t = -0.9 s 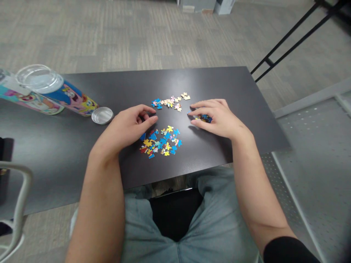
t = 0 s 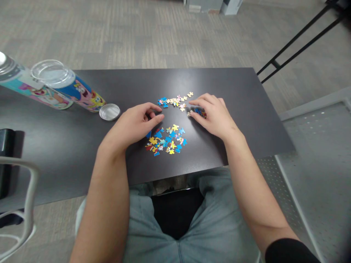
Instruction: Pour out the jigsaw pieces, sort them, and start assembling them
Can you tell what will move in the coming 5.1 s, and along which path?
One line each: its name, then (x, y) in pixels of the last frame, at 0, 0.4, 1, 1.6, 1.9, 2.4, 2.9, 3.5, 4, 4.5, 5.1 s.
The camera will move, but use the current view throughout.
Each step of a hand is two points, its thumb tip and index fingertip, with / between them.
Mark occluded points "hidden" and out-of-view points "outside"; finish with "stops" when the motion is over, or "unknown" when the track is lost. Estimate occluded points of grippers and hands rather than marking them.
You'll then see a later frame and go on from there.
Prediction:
yellow jigsaw piece: (189, 114) (184, 120) (185, 122) (163, 122) stops
pink jigsaw piece: (183, 107) (183, 107) (183, 107) (183, 107) (183, 107) (183, 107) (183, 107) (185, 108) (188, 110) (175, 115) (170, 115)
left hand: (166, 117)/(161, 114) (165, 118)/(162, 114) (180, 127)/(185, 123) (165, 121)/(164, 118) (161, 118)/(161, 114) (159, 117)/(159, 113) (160, 118)/(160, 111) (162, 122)/(161, 110) (162, 121)/(161, 110) (166, 121)/(166, 113) (168, 119)/(168, 114)
right hand: (191, 114)/(186, 109) (186, 122)/(187, 121) (187, 112)/(184, 99) (193, 113)/(190, 99) (194, 113)/(194, 94) (193, 115)/(190, 105) (184, 133)/(179, 122) (188, 122)/(184, 115) (190, 124)/(186, 114) (178, 131)/(173, 113) (182, 131)/(178, 123)

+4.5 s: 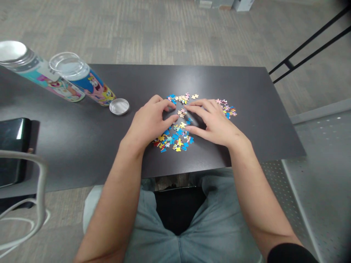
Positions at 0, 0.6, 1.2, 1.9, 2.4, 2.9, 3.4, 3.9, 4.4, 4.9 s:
pink jigsaw piece: (182, 113) (177, 113) (171, 110) hidden hidden hidden hidden hidden hidden hidden
pale yellow jigsaw piece: (195, 96) (195, 96) (195, 96) (195, 96) (195, 96) (194, 101) (193, 104) (194, 111) stops
left hand: (173, 118)/(174, 110) (175, 116)/(175, 111) (169, 111)/(167, 110) (163, 105)/(165, 104) (167, 108)/(165, 107) (168, 107)/(166, 106) (167, 107)/(166, 107) (167, 107)/(165, 107) (175, 115)/(179, 97) (179, 118)/(179, 102)
right hand: (185, 128)/(181, 111) (189, 129)/(185, 120) (188, 128)/(184, 118) (175, 128)/(173, 112) (201, 111)/(201, 102) (191, 119)/(188, 105) (196, 105)/(192, 104) (195, 111)/(195, 110) (189, 111)/(189, 94) (201, 106)/(200, 99)

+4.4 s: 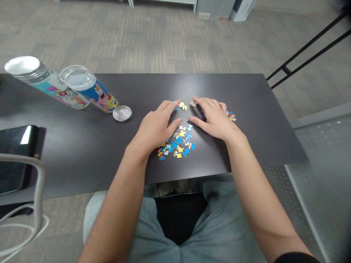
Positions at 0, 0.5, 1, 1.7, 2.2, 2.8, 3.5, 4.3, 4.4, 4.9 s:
left hand: (176, 121)/(180, 103) (180, 123)/(180, 108) (179, 123)/(176, 105) (176, 122)/(179, 110) (175, 121)/(177, 107) (173, 123)/(175, 108) (168, 117)/(170, 105) (171, 118)/(176, 109) (172, 119)/(177, 110) (166, 114)/(168, 110)
right hand: (190, 117)/(189, 100) (202, 111)/(200, 105) (200, 110)/(197, 105) (196, 112)/(195, 110) (196, 113)/(196, 113) (185, 119)/(178, 113) (202, 114)/(198, 108) (187, 121)/(182, 114) (184, 122)/(180, 111) (195, 112)/(191, 110)

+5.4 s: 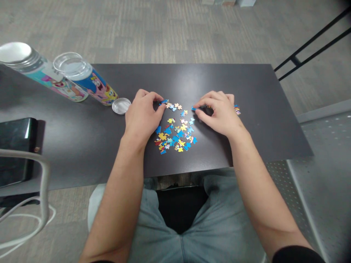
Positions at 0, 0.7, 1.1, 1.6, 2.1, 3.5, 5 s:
left hand: (161, 106)/(162, 102) (157, 104)/(158, 105) (158, 105)/(159, 100) (156, 105)/(157, 103) (157, 106)/(158, 100) (157, 113)/(157, 109) (176, 118)/(180, 106)
right hand: (196, 110)/(192, 110) (185, 116)/(181, 102) (183, 118)/(179, 108) (184, 117)/(183, 104) (178, 123)/(175, 114) (177, 110)/(175, 110) (198, 116)/(194, 105)

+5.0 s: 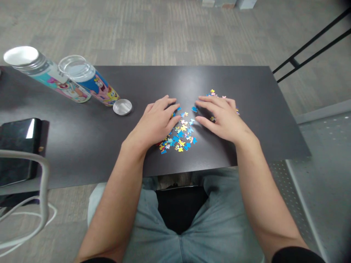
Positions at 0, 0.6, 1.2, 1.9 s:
pile of blue and yellow jigsaw pieces: (180, 137) (177, 129) (168, 121) (167, 119)
left hand: (176, 119)/(180, 107) (203, 142)/(195, 115) (186, 123)/(180, 102) (169, 136)/(161, 98)
right hand: (198, 117)/(194, 106) (205, 115)/(202, 102) (191, 126)/(185, 112) (192, 130)/(184, 119)

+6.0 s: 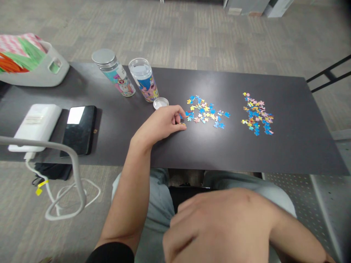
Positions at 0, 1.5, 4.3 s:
left hand: (185, 129)/(185, 121) (199, 126)/(203, 121) unknown
right hand: (192, 120)/(191, 105) (223, 126)/(220, 122) (219, 126)/(218, 118)

